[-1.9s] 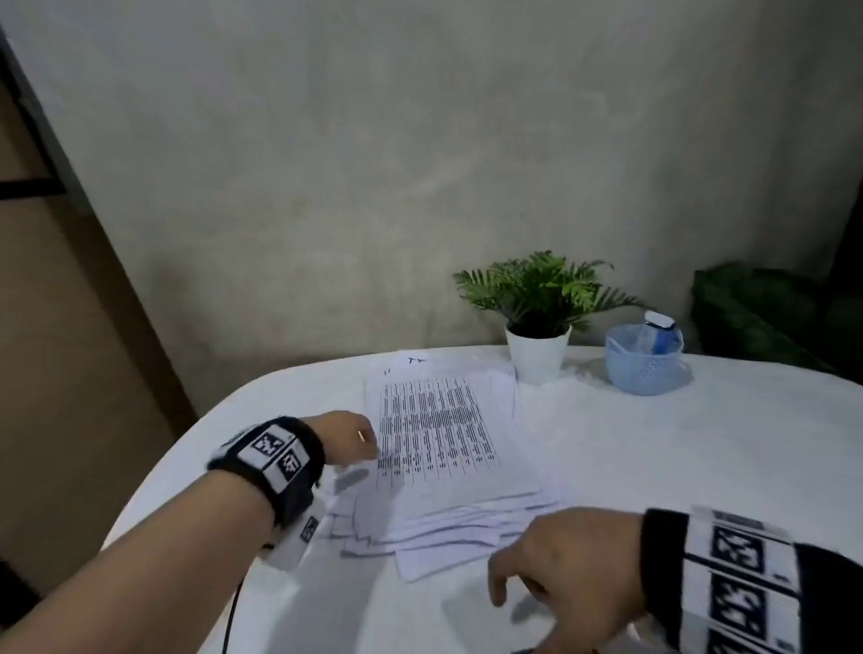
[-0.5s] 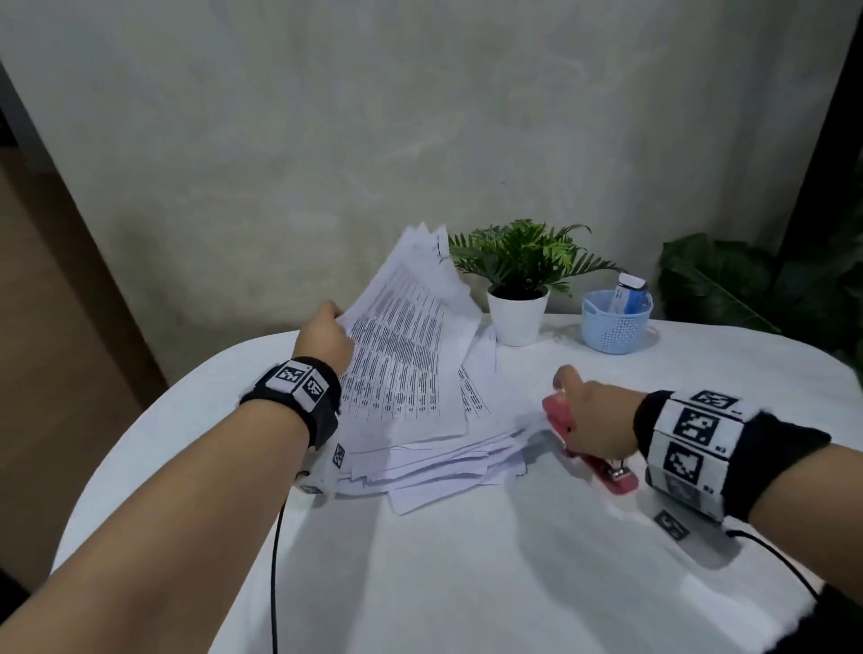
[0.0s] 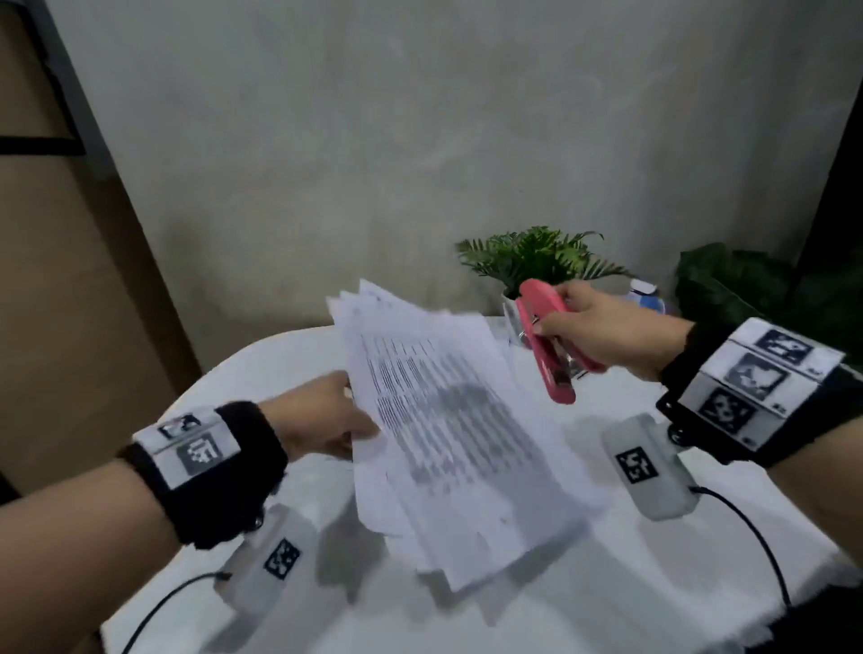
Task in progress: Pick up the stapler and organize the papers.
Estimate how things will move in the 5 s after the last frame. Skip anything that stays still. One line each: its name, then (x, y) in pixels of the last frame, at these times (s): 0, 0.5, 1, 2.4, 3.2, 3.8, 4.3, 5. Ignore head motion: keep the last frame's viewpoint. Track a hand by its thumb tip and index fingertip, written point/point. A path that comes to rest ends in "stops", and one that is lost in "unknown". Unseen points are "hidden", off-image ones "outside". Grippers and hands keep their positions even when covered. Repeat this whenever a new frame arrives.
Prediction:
red stapler: (546, 337) (520, 415) (501, 428) (473, 401) (476, 410) (471, 433) (447, 423) (438, 414)
printed paper set marked IT: (452, 425) (476, 527) (480, 515) (481, 508) (484, 515) (480, 524) (482, 515) (484, 518)
left hand: (371, 433)/(382, 410) (384, 399)/(368, 377) (461, 464)/(455, 415) (453, 470)/(459, 419) (453, 470)/(454, 419) (411, 458)/(417, 416) (410, 463)/(412, 427) (409, 467)/(413, 433)
right hand: (530, 320)/(538, 304) (492, 390)/(511, 378) (486, 413)/(487, 398) (466, 407)/(466, 385) (457, 389)/(465, 386) (448, 409)/(460, 406) (429, 409)/(440, 403) (430, 411)/(434, 400)

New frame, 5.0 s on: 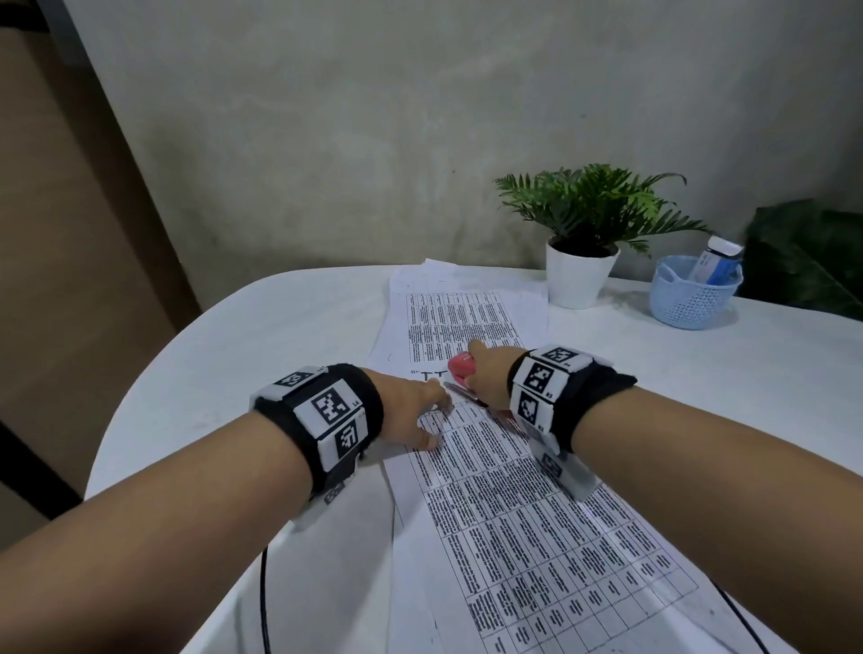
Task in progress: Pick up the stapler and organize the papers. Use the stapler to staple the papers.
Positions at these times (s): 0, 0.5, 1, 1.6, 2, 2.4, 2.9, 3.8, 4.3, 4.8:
red stapler: (475, 382) (469, 374) (458, 365) (497, 397) (551, 419) (548, 411) (551, 396) (547, 413) (544, 412) (554, 406)
printed paper set marked IT: (526, 506) (523, 499) (517, 496) (523, 503) (523, 487) (542, 498) (304, 397) (272, 354) stops
printed paper set: (462, 329) (462, 329) (462, 329) (462, 329) (462, 329) (462, 329) (462, 329) (462, 329) (471, 325) (472, 309)
left hand: (441, 443)/(443, 401) (443, 441)/(448, 401) (444, 439)/(450, 402) (429, 406)/(441, 391) (454, 369)/(419, 359) (454, 466)/(418, 473) (238, 326)/(226, 328) (422, 311)/(391, 299) (408, 290)/(404, 298) (433, 269)/(430, 256)
right hand: (467, 379)/(469, 365) (468, 381)/(463, 351) (460, 377)/(462, 363) (480, 370)/(492, 366) (534, 381)/(540, 377) (523, 374)/(536, 373) (534, 360)/(549, 357) (522, 376)/(533, 373) (522, 381)/(537, 374) (531, 369)/(547, 365)

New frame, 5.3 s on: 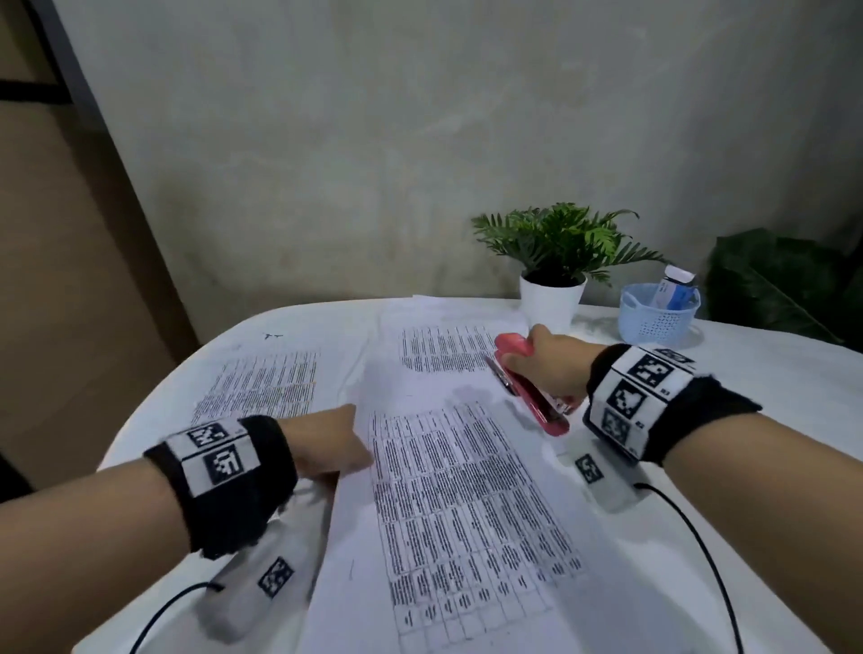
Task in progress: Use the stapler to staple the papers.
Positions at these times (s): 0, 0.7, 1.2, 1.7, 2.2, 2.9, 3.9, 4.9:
red stapler: (530, 384) (488, 426) (472, 404) (479, 425) (468, 405) (461, 410) (441, 429) (420, 412)
printed paper set: (458, 499) (484, 509) (482, 505) (479, 512) (477, 513) (481, 518) (474, 520) (471, 522)
left hand: (364, 455)/(354, 441) (440, 444)/(449, 406) (438, 446)/(447, 409) (437, 456)/(446, 413) (435, 460)/(443, 423) (437, 455)/(440, 425) (384, 451)/(392, 425) (386, 448)/(401, 427)
right hand: (505, 353)/(530, 349) (467, 400)/(476, 398) (461, 398)/(465, 395) (460, 406)/(465, 401) (454, 397)/(462, 385) (453, 403)/(457, 392) (425, 407)/(432, 396) (405, 403)/(419, 389)

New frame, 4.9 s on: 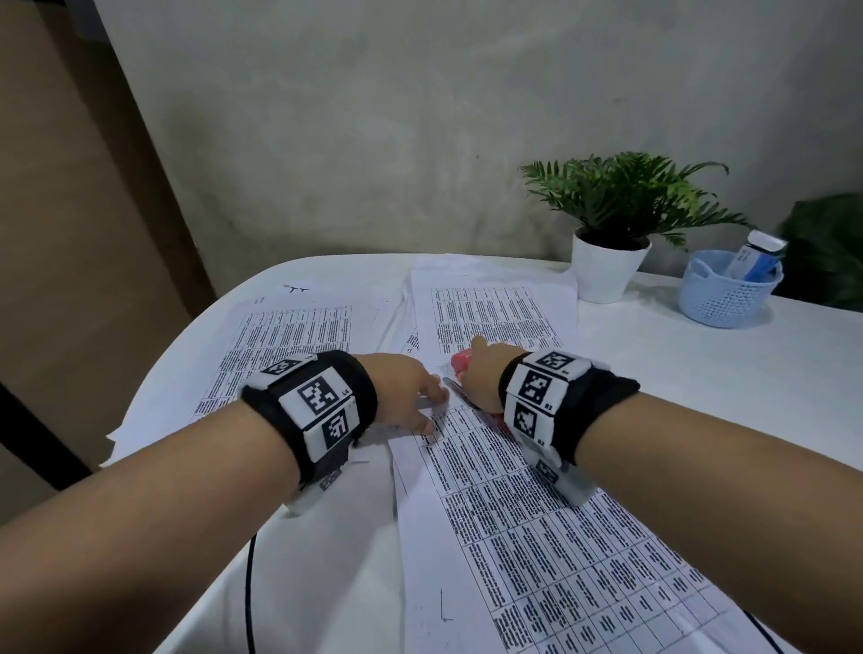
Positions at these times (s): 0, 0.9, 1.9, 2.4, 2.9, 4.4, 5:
red stapler: (472, 382) (473, 390) (550, 400) (554, 392) (566, 397) (564, 401) (572, 391)
printed paper set: (542, 510) (544, 509) (557, 492) (563, 504) (317, 349) (317, 367) (317, 367)
left hand: (436, 419)/(448, 396) (430, 419)/(430, 416) (464, 383)/(430, 368) (457, 450)/(452, 441) (240, 276)/(232, 272) (432, 272)/(435, 250) (453, 263)/(451, 253)
right hand: (458, 371)/(469, 356) (460, 388)/(462, 368) (531, 361)/(539, 361) (537, 349)/(544, 354) (550, 360)/(567, 352) (554, 372)/(562, 364) (556, 351)/(569, 351)

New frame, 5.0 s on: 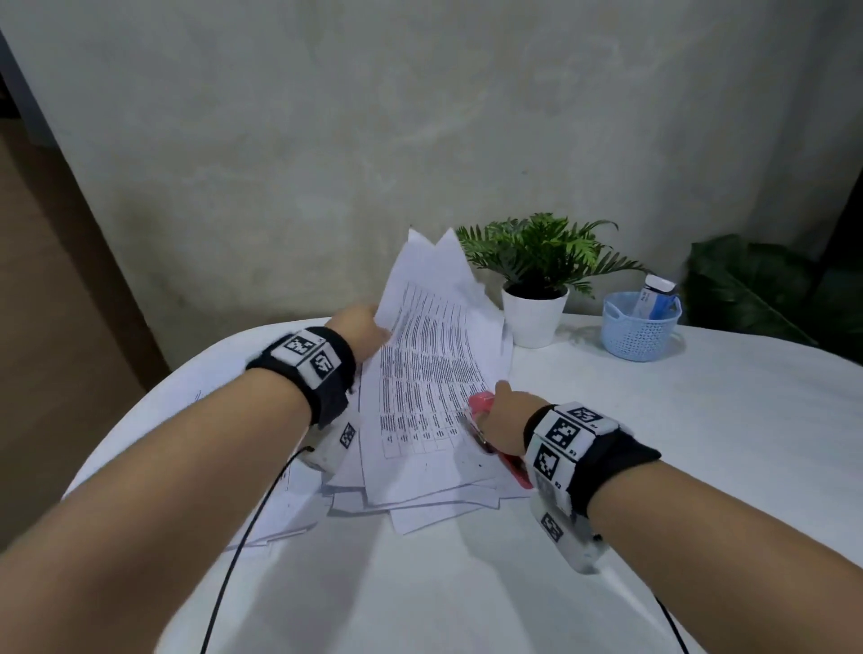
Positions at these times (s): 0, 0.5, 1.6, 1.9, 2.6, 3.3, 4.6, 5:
red stapler: (496, 440) (530, 389) (474, 440) (483, 454) (466, 426) (454, 421) (457, 467) (433, 468)
printed paper set marked H.R.: (429, 368) (415, 413) (475, 569) (469, 565) (468, 555) (466, 555) (482, 596) (473, 599)
left hand: (383, 329)/(384, 318) (355, 408)/(380, 379) (432, 487)/(418, 441) (438, 486)/(426, 446) (438, 488)/(435, 437) (439, 486)/(434, 434) (377, 496)/(388, 464) (374, 507)/(388, 458)
right hand: (476, 404)/(493, 401) (509, 351)/(533, 347) (453, 414)/(464, 410) (458, 428)/(471, 425) (464, 419)/(463, 404) (450, 430)/(459, 422) (427, 431)/(447, 435) (408, 443)/(422, 437)

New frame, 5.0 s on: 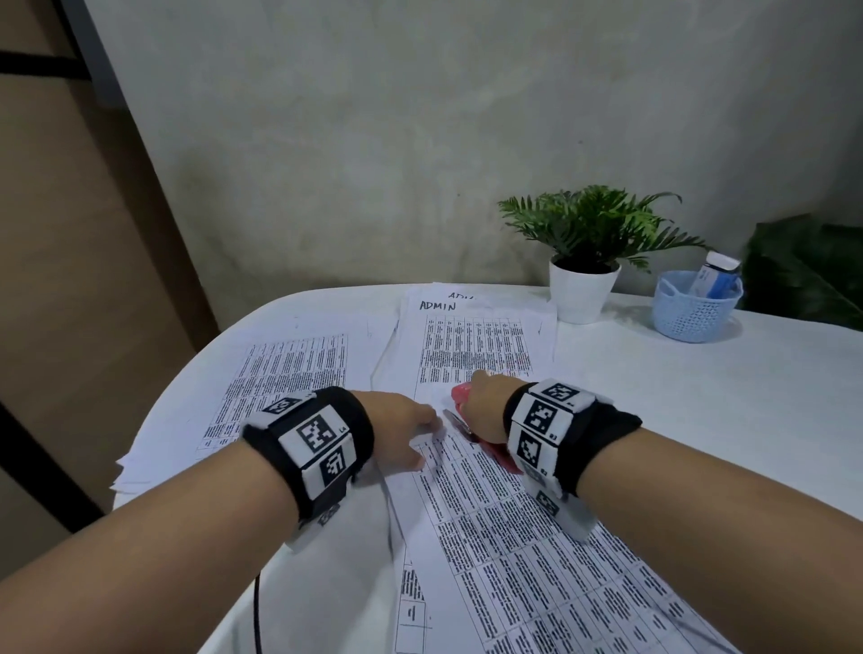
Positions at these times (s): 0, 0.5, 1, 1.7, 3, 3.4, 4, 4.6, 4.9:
red stapler: (480, 427) (469, 421) (460, 405) (446, 390) (549, 426) (558, 412) (550, 418) (543, 427) (544, 427)
printed paper set marked H.R.: (537, 537) (537, 537) (537, 528) (533, 529) (539, 508) (489, 477) (294, 376) (258, 377) (258, 377)
left hand: (424, 457)/(436, 415) (424, 455)/(442, 417) (425, 456)/(442, 413) (424, 452)/(447, 414) (467, 411)/(424, 447) (410, 447)/(416, 435) (258, 325)/(237, 299) (438, 328)/(406, 303) (428, 308)/(422, 297)
right hand: (457, 401)/(469, 399) (460, 411)/(460, 403) (448, 399)/(455, 387) (443, 403)/(456, 399) (530, 386)/(542, 388) (546, 382)/(554, 371) (533, 377)/(546, 378) (534, 391)/(536, 388) (528, 389)/(536, 390)

